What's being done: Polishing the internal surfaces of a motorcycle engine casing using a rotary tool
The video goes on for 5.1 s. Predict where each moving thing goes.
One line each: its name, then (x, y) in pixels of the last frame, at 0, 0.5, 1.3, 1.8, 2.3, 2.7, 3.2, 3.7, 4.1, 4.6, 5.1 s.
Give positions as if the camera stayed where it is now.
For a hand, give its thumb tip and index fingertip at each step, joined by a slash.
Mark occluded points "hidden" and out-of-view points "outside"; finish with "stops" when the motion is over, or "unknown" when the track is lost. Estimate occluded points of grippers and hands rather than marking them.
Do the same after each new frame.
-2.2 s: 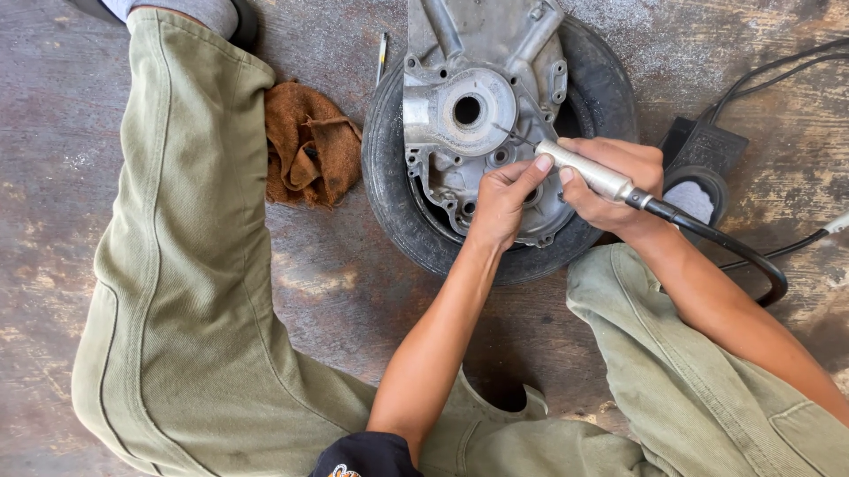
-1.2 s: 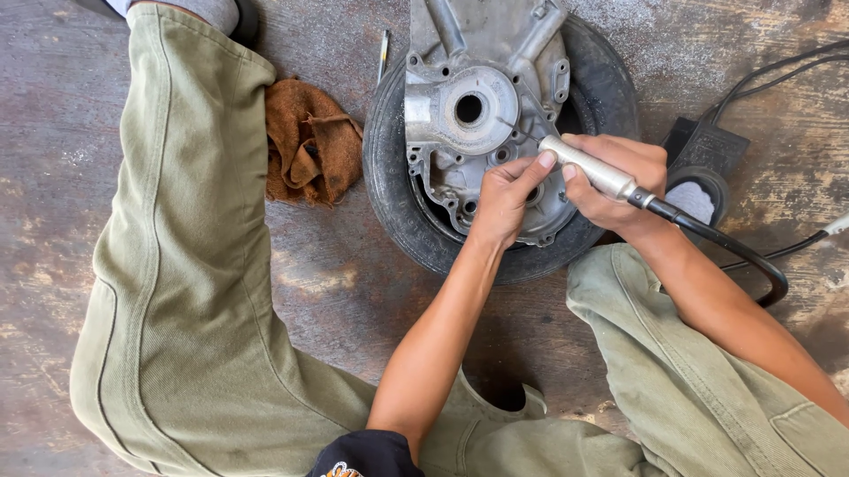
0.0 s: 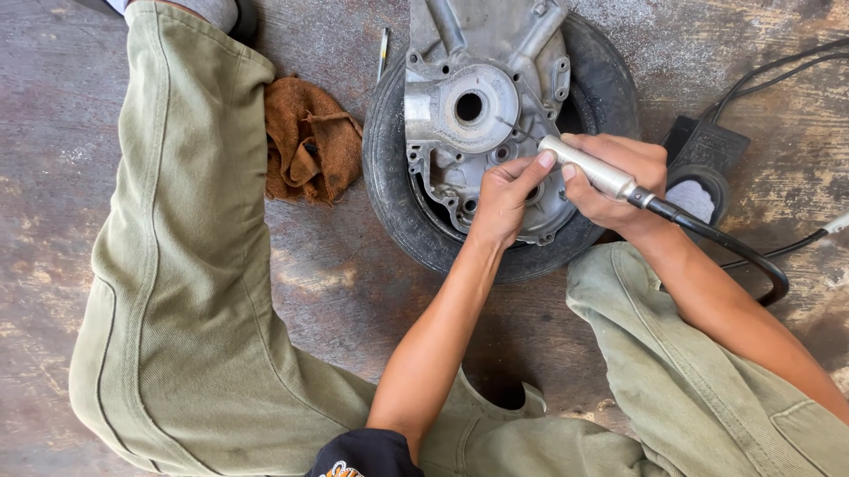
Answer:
silver rotary tool handpiece: (589, 167) (588, 169) (586, 168) (585, 169) (585, 167) (634, 135) (655, 119) (652, 111) (674, 101) stops
gray aluminum engine casing: (491, 114) (491, 114) (491, 114) (491, 114) (491, 114) (491, 114) (491, 114) (491, 114) (491, 114) (502, 93) (500, 93)
left hand: (545, 162)/(549, 164) (545, 162)/(549, 165) (544, 161)/(549, 163) (543, 163)/(547, 164) (541, 161)/(546, 164) (502, 127)/(518, 146) (479, 71)/outside (481, 97)/outside outside (463, 143)/(379, 23) (450, 145)/(488, 15)
right hand: (564, 159)/(564, 141) (563, 159)/(566, 145) (562, 158)/(562, 142) (559, 159)/(561, 145) (559, 160)/(563, 144) (617, 128)/(614, 104) (646, 114)/(644, 84) (643, 107)/(642, 75) (666, 94)/(666, 65) (671, 86)/(661, 61) (666, 86)/(661, 61)

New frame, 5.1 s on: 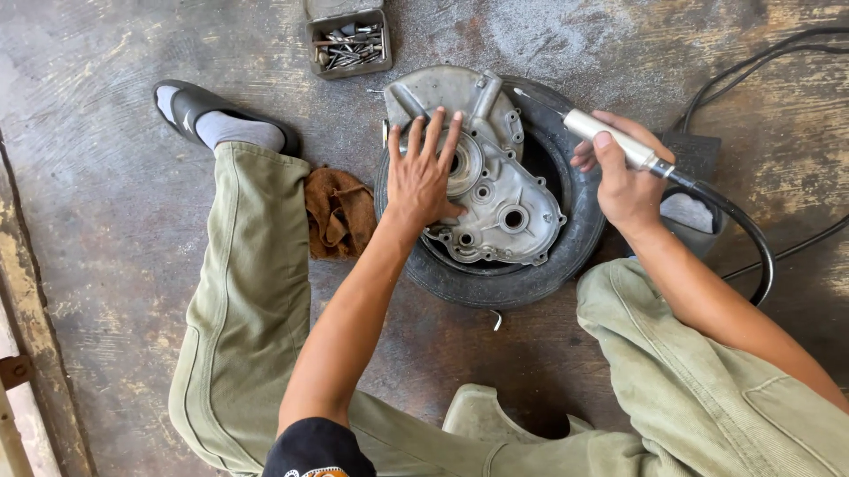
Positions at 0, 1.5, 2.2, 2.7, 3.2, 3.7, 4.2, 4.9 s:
silver rotary tool handpiece: (612, 140) (644, 140) (596, 154) (583, 165) (620, 116) (588, 141) (626, 104) (615, 170)
gray aluminum engine casing: (471, 167) (479, 157) (481, 155) (481, 161) (485, 161) (480, 211) (509, 174) (507, 162)
small black rubber tire: (491, 191) (491, 191) (491, 191) (491, 191) (491, 191) (493, 198) (520, 180) (516, 166)
left hand: (456, 211)/(458, 114) (493, 180)/(413, 152) (491, 191)/(418, 147) (442, 189)/(415, 150) (436, 177)/(369, 139) (434, 228)/(368, 201) (464, 197)/(394, 171) (466, 185)/(406, 166)
right hand: (601, 134)/(596, 115) (636, 135)/(630, 110) (583, 150)/(579, 127) (568, 163)/(563, 137) (612, 118)/(614, 83) (574, 145)/(577, 115) (618, 104)/(621, 83) (587, 172)/(594, 141)

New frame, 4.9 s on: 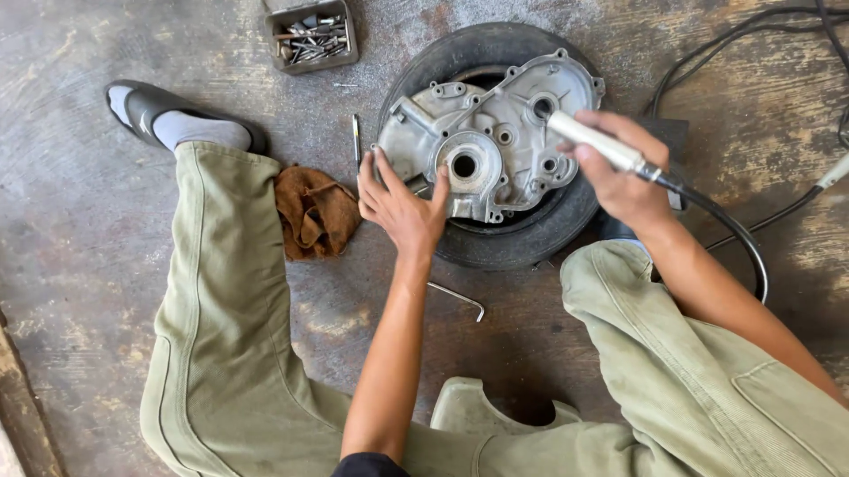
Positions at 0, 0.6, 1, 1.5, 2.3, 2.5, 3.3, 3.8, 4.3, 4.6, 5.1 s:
silver rotary tool handpiece: (596, 142) (567, 181) (554, 183) (551, 187) stops
left hand: (448, 167)/(385, 150) (537, 180)/(546, 182) (523, 183)/(536, 184) (519, 185)/(534, 187) stops
right hand: (568, 145)/(574, 114) (545, 178)/(549, 157) (531, 182)/(537, 162) (526, 186)/(528, 166) stops

